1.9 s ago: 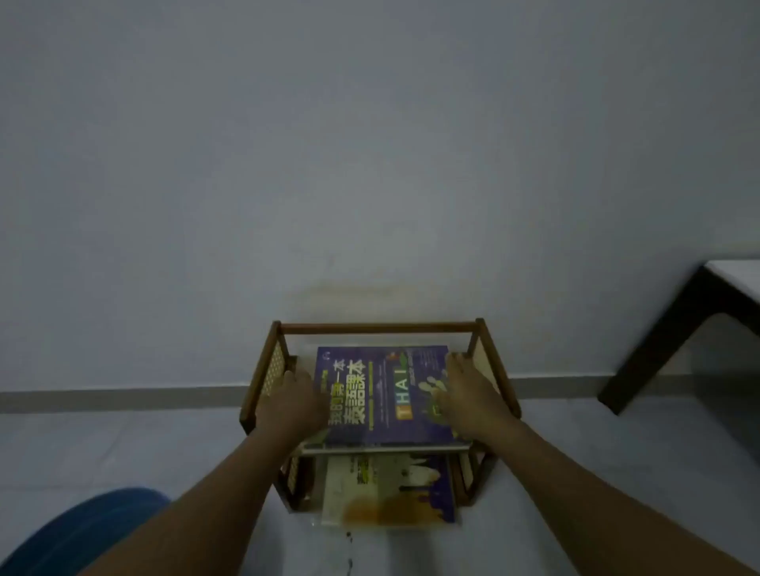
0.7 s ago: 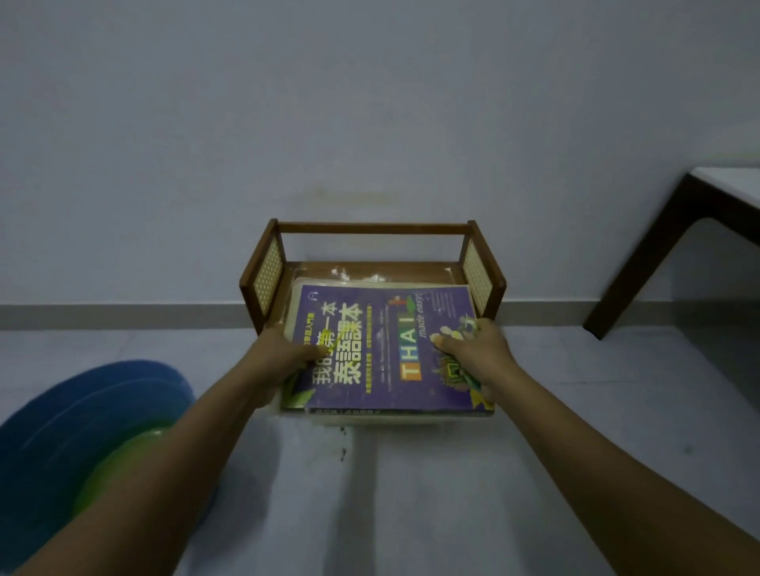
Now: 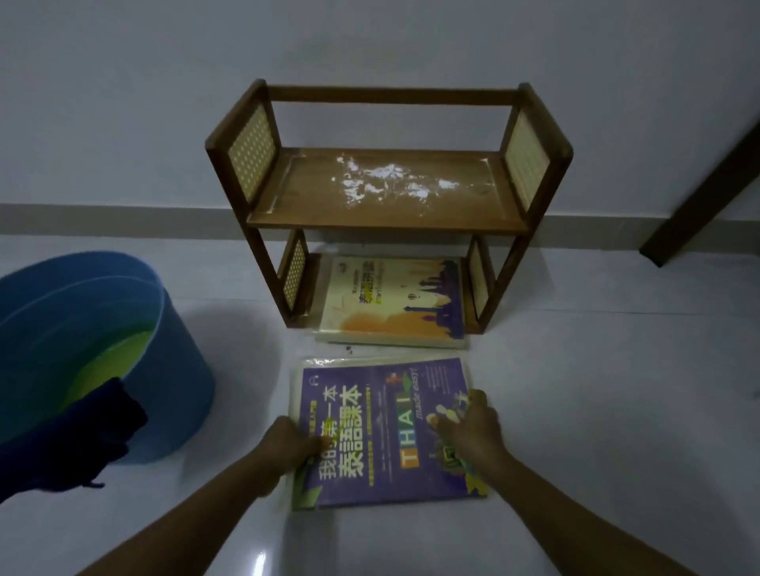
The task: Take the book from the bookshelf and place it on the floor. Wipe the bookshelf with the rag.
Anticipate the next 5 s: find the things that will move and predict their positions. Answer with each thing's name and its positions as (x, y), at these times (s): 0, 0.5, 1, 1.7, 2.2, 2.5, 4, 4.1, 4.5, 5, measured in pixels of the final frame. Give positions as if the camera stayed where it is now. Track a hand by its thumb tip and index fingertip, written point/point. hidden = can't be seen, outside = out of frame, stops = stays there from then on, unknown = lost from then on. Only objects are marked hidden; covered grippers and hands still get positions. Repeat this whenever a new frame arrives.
purple Thai textbook: (385, 432) (380, 486) (380, 486) (380, 486) (380, 486) (380, 486) hidden hidden hidden hidden
yellow book in plastic sleeve: (392, 299) (388, 299) (393, 304) (389, 413) (383, 384) stops
dark blue rag: (71, 442) (71, 442) (71, 442) (71, 442) (71, 442) (155, 409) (366, 210) (451, 192) (315, 184) (323, 174)
left hand: (329, 443)/(320, 442) (340, 316)/(325, 310) (340, 277)/(340, 291) (311, 381)/(303, 417) (229, 343)/(192, 313) (86, 452)/(75, 435) (244, 126)/(248, 93) (248, 125)/(250, 88) (252, 119)/(252, 85) (250, 119)/(246, 81)
right hand: (425, 418)/(455, 403) (429, 320)/(437, 298) (431, 291)/(435, 302) (441, 393)/(462, 389) (304, 350)/(308, 290) (95, 398)/(76, 313) (327, 190)/(332, 162) (410, 175)/(430, 154) (282, 174)/(280, 144) (273, 189)/(280, 136)

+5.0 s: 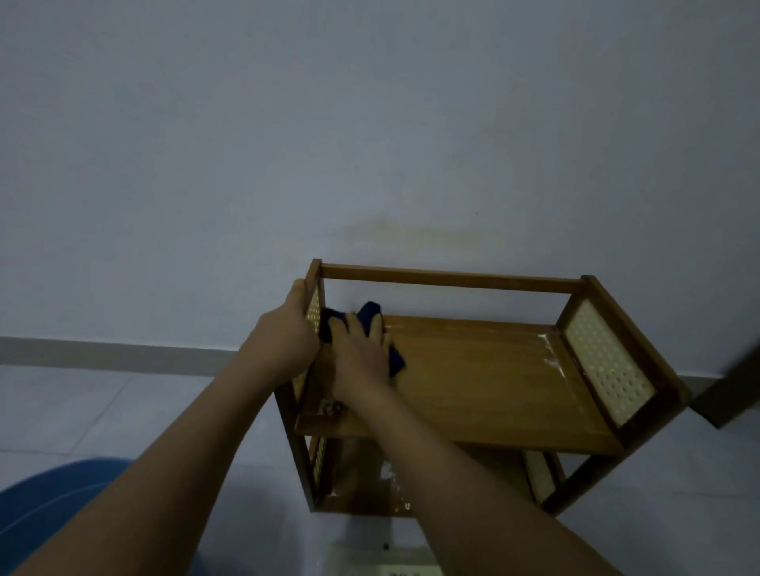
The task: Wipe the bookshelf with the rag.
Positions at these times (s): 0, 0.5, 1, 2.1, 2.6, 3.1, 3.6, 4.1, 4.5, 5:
dark blue rag: (362, 333) (497, 378) (359, 390) (339, 387) (417, 386) (561, 399) (345, 333) (532, 378) (367, 266) (483, 294)
left hand: (312, 318)/(309, 275) (310, 326)/(303, 274) (307, 324)/(307, 279) (311, 320)/(314, 281) (317, 322)/(312, 280) (321, 325)/(320, 283) (318, 305)/(312, 284) (316, 309)/(315, 284) (313, 317)/(317, 283) (318, 303)/(315, 304)
right hand: (322, 376)/(332, 316) (492, 384)/(480, 372) (357, 435)/(327, 391) (320, 399)/(308, 391) (378, 419)/(383, 406) (546, 409)/(545, 370) (314, 377)/(315, 331) (528, 391)/(518, 361) (377, 288)/(352, 255) (501, 322)/(489, 282)

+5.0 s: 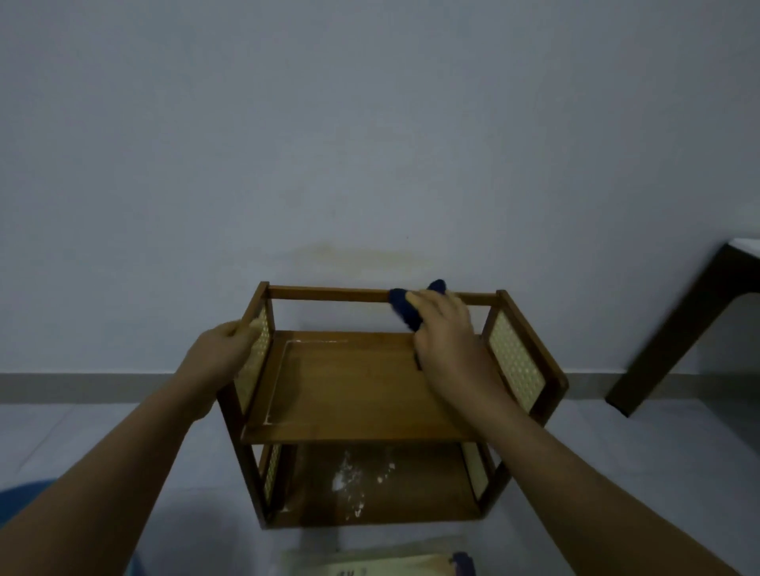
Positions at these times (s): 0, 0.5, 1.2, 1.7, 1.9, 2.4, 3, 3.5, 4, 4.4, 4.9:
dark blue rag: (416, 306) (374, 480) (341, 465) (306, 488) (440, 481) (370, 439) (356, 480) (302, 494) (365, 476) (419, 494) (356, 430)
left hand: (265, 317)/(263, 319) (284, 446)/(262, 425) (268, 480)/(255, 450) (274, 481)/(261, 450) (272, 484)/(267, 450) (271, 484)/(272, 454) (267, 490)/(263, 456) (269, 499)/(265, 458) (270, 491)/(270, 459) (264, 495)/(267, 459) (269, 491)/(275, 460)
right hand: (425, 327)/(415, 295) (387, 502)/(361, 476) (355, 487)/(334, 455) (306, 520)/(300, 479) (442, 508)/(433, 485) (348, 435)/(356, 410) (363, 498)/(348, 471) (278, 524)/(269, 497) (351, 506)/(350, 470) (423, 517)/(420, 486) (344, 449)/(349, 415)

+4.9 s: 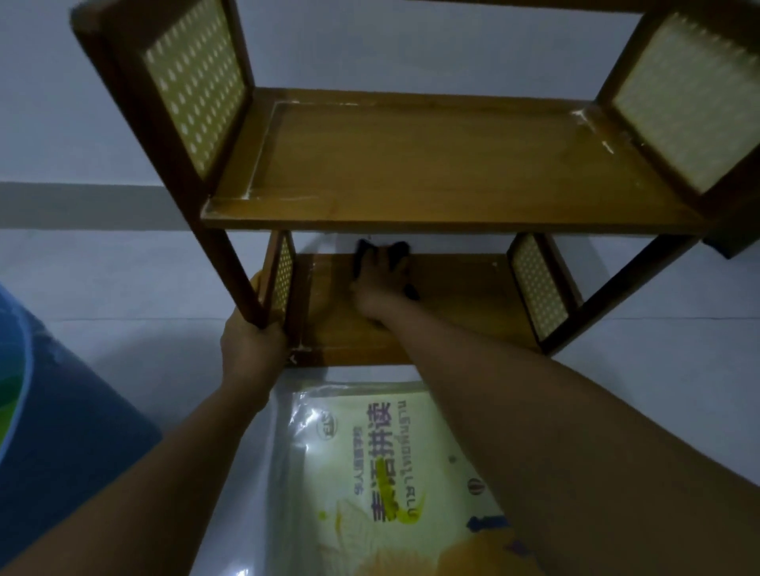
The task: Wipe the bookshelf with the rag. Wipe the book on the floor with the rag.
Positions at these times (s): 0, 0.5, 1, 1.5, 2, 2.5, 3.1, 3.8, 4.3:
dark blue rag: (384, 261) (307, 338) (327, 328) (475, 283) (347, 318) (324, 339) (515, 473) (444, 402) (394, 401)
left hand: (274, 316)/(277, 280) (273, 325)/(273, 289) (273, 321)/(267, 286) (272, 319)/(269, 285) (273, 317)/(270, 289) (272, 325)/(270, 297) (328, 527)/(266, 432) outside/(291, 468) outside/(282, 463)
right hand: (368, 282)/(374, 244) (329, 353)/(302, 325) (329, 342)/(318, 329) (462, 295)/(477, 262) (358, 329)/(341, 317) (340, 360)/(318, 331) (535, 483)/(513, 418) (449, 427)/(436, 375) (397, 448)/(373, 384)

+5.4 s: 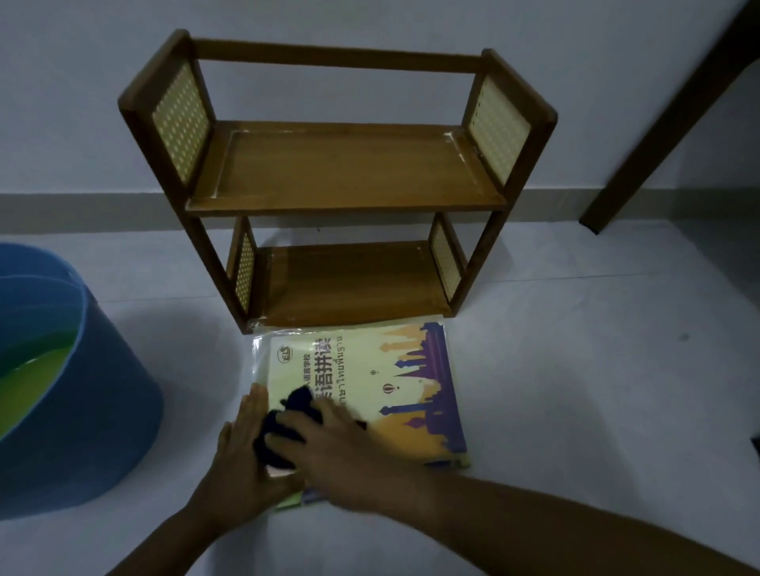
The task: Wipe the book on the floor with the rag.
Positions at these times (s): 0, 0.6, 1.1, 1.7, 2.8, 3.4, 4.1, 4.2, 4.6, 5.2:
yellow book in plastic sleeve: (359, 398) (359, 398) (361, 397) (407, 392) (352, 413) (354, 408) (354, 409) (351, 403) (366, 319) (371, 321)
dark blue rag: (291, 428) (421, 383) (473, 417) (523, 426) (304, 373) (417, 375) (500, 426) stops
left hand: (312, 478)/(264, 385) (316, 478)/(262, 385) (356, 455)/(354, 409) (349, 330)/(355, 349) (282, 385)/(273, 351) (305, 395)/(298, 351) (297, 401)/(286, 359) (293, 399)/(286, 363) (314, 376)/(311, 333) (325, 357)/(311, 334)
right hand: (308, 474)/(273, 429) (426, 424)/(415, 387) (471, 419)/(465, 395) (516, 362)/(501, 373) (315, 399)/(295, 374) (425, 412)/(414, 383) (398, 501)/(367, 457) (384, 480)/(362, 466) (449, 300)/(435, 270) (436, 337)/(432, 311)

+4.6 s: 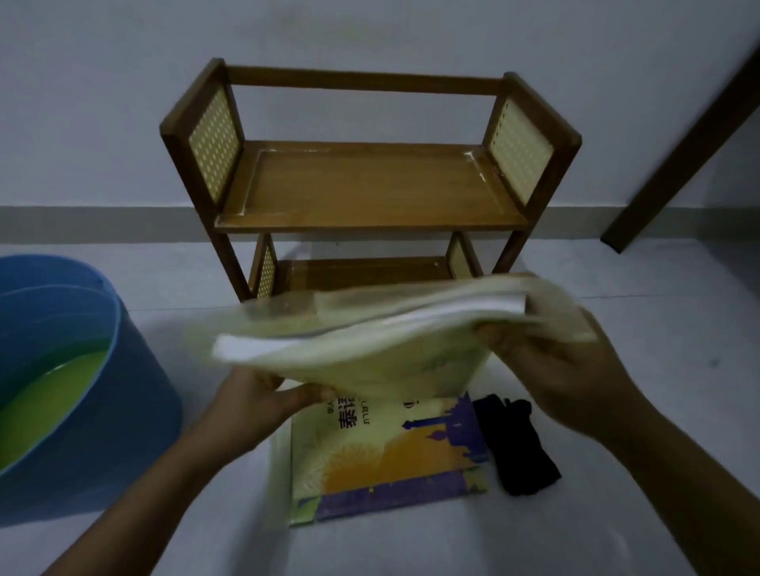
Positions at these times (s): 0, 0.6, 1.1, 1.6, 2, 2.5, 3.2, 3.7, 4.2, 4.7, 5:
yellow book in plastic sleeve: (386, 338) (390, 339) (567, 380) (592, 421) (587, 416) stops
yellow book with purple skyline: (382, 433) (382, 433) (382, 433) (382, 433) (382, 433) (382, 433) (382, 433) (382, 433) (381, 398) (373, 434) (364, 444)
dark blue rag: (515, 443) (515, 443) (515, 443) (515, 443) (490, 423) (413, 403) (387, 370) (449, 397) (502, 387) (498, 378) (381, 431)
left hand: (333, 395)/(331, 351) (345, 375)/(331, 351) (532, 359)/(498, 327) (569, 393)/(563, 384) (437, 435)/(420, 363) (336, 478)/(310, 372) (322, 490)/(292, 376) (341, 491)/(326, 384) (380, 454)/(386, 428) (318, 395)/(331, 414) (310, 436)/(314, 391)
right hand: (473, 327)/(460, 298) (455, 358)/(451, 332) (649, 363)/(658, 329) (644, 396)/(624, 373) (493, 473)/(507, 415) (399, 434)/(396, 395) (399, 394)/(392, 363) (454, 404)/(458, 381) (503, 374)/(500, 376) (496, 367)/(499, 355) (381, 466)/(377, 436)

